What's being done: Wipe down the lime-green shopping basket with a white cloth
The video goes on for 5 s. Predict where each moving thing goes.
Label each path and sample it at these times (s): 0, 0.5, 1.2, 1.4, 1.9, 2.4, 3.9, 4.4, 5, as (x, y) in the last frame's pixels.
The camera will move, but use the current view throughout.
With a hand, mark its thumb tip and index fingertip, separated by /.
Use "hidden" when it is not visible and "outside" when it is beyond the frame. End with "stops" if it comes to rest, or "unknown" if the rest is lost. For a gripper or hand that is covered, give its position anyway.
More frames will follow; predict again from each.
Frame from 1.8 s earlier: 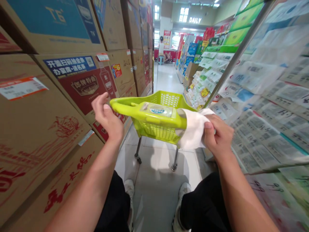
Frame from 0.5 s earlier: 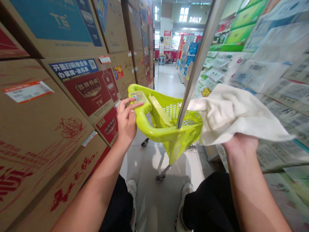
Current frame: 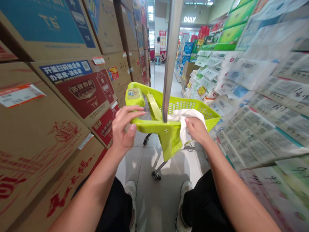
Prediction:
lime-green shopping cart: (176, 121) (177, 122) (175, 122) (177, 121) (174, 120) (171, 117) (162, 115) stops
white cloth: (187, 121) (193, 131) (181, 130) (170, 130) (183, 130) (175, 129) (170, 128) (186, 131) (182, 131)
left hand: (136, 123)/(146, 116) (148, 123)/(151, 120) (131, 117)/(134, 116) (137, 117)/(135, 117) (133, 115)/(131, 108) (162, 124)/(162, 117) (155, 123)/(152, 110) (158, 123)/(157, 121) (154, 122)/(152, 121)
right hand: (184, 119)/(182, 127) (195, 115)/(195, 119) (180, 126)/(187, 127) (166, 127)/(168, 120) (186, 120)/(185, 123) (178, 119)/(181, 126) (155, 120)/(156, 124) (184, 124)/(189, 127) (181, 121)/(184, 127)

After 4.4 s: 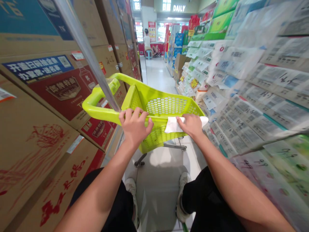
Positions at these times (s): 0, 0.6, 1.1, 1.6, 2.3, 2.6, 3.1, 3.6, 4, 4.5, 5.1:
lime-green shopping cart: (154, 113) (153, 112) (147, 112) (139, 114) (149, 113) (154, 112) (159, 112) (167, 111) (170, 111) (172, 113) (174, 112)
white cloth: (180, 124) (175, 126) (170, 130) (151, 146) (141, 146) (133, 138) (156, 143) (164, 146) (165, 147) (163, 149) (170, 148)
left hand: (149, 119)/(149, 117) (145, 118)/(143, 117) (119, 106)/(120, 105) (117, 106)/(108, 100) (134, 121)/(129, 111) (129, 117)/(128, 118) (134, 124)/(132, 119) (145, 125)/(148, 113) (145, 123)/(149, 112) (150, 125)/(155, 114) (153, 125)/(153, 114)
right hand: (177, 118)/(182, 120) (173, 115)/(177, 121) (174, 131)/(174, 128) (165, 136)/(168, 131) (150, 141)/(160, 146) (149, 143)/(150, 143) (171, 120)/(176, 122) (141, 141)/(147, 139) (153, 145)/(158, 144) (146, 143)/(151, 142) (148, 142)/(153, 142)

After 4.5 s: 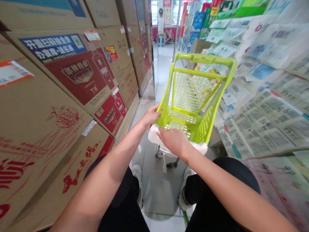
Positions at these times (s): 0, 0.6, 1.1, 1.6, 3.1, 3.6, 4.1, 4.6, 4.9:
lime-green shopping cart: (187, 104) (189, 103) (183, 101) (184, 99) (183, 99) (182, 100) (181, 100) (174, 98) (172, 95)
white cloth: (174, 142) (182, 142) (173, 139) (183, 137) (175, 136) (180, 135) (183, 136) (161, 137) (160, 135)
left hand: (162, 116)/(167, 105) (165, 116)/(166, 104) (155, 112)/(157, 101) (161, 114)/(161, 104) (153, 112)/(157, 101) (152, 111)/(158, 98) (157, 115)/(158, 102) (146, 110)/(149, 100) (154, 115)/(156, 111)
right hand: (158, 134)/(162, 133) (159, 133)/(164, 134) (168, 136)/(172, 136) (159, 132)/(162, 134) (158, 134)/(163, 134) (181, 138)/(180, 137) (164, 136)/(169, 136) (158, 135)/(168, 134) (169, 128)/(172, 122)

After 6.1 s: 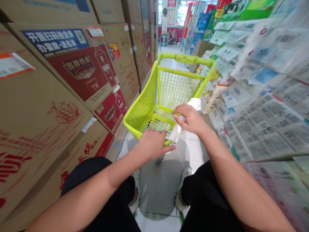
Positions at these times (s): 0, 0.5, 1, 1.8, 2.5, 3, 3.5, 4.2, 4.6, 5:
lime-green shopping cart: (167, 102) (170, 103) (179, 104) (189, 108) (194, 107) (189, 104) (187, 100) stops
white cloth: (183, 118) (177, 119) (172, 119) (169, 126) (180, 122) (188, 117) (185, 116) (194, 113) (219, 108) (213, 110)
left hand: (177, 148)/(162, 138) (155, 138)/(154, 133) (140, 129)/(141, 120) (146, 125)/(145, 119) (154, 124)/(150, 121) (150, 125)/(145, 120) (155, 125)/(149, 121) (155, 124)/(148, 120) (150, 123)/(145, 119) (149, 123)/(145, 119)
right hand: (175, 115)/(174, 117) (165, 128)/(168, 124) (161, 121)/(167, 117) (151, 121)/(161, 120) (156, 118)/(171, 121) (174, 109)/(184, 115) (171, 114)/(179, 112) (181, 115)/(185, 108) (213, 101)/(217, 96) (204, 107)/(210, 97)

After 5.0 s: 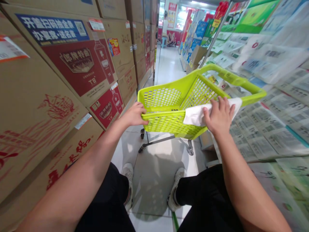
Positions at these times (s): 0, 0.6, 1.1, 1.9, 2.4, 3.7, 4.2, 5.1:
lime-green shopping cart: (186, 104) (185, 102) (187, 102) (185, 102) (186, 100) (181, 99) (186, 102) (183, 100)
white cloth: (210, 113) (210, 111) (171, 121) (199, 112) (185, 117) (191, 113) (178, 119) (186, 114)
left hand: (147, 122)/(144, 119) (148, 122)/(144, 119) (151, 123)/(148, 121) (153, 124)/(147, 120) (151, 124)/(146, 120) (155, 126)/(147, 121) (148, 124)/(145, 120) (163, 115)/(156, 111)
right hand: (202, 110)/(208, 101) (208, 107)/(212, 99) (159, 127)/(166, 111) (189, 112)/(194, 104) (182, 120)/(185, 107) (182, 116)/(187, 106) (180, 115)/(181, 111) (164, 111)/(168, 114)

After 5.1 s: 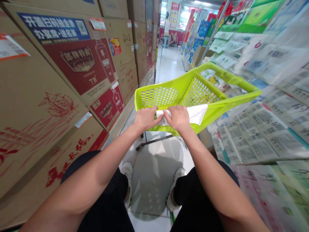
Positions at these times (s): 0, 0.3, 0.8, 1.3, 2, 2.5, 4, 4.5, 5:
lime-green shopping cart: (182, 101) (182, 103) (180, 107) (178, 105) (181, 105) (180, 105) stops
white cloth: (186, 115) (217, 111) (229, 112) (216, 112) (203, 115) (221, 111) (223, 107) (228, 105) (227, 105)
left hand: (163, 115)/(156, 111) (160, 117)/(153, 117) (144, 103)/(139, 111) (141, 104)/(138, 110) (148, 106)/(144, 111) (146, 106)/(143, 110) stops
right hand: (163, 111)/(168, 115) (197, 104)/(198, 108) (212, 105)/(211, 107) (189, 114)/(194, 105) (172, 115)/(180, 112) (194, 113)/(201, 107) (198, 114)/(205, 101) (200, 112)/(209, 102) (198, 113)/(208, 102)

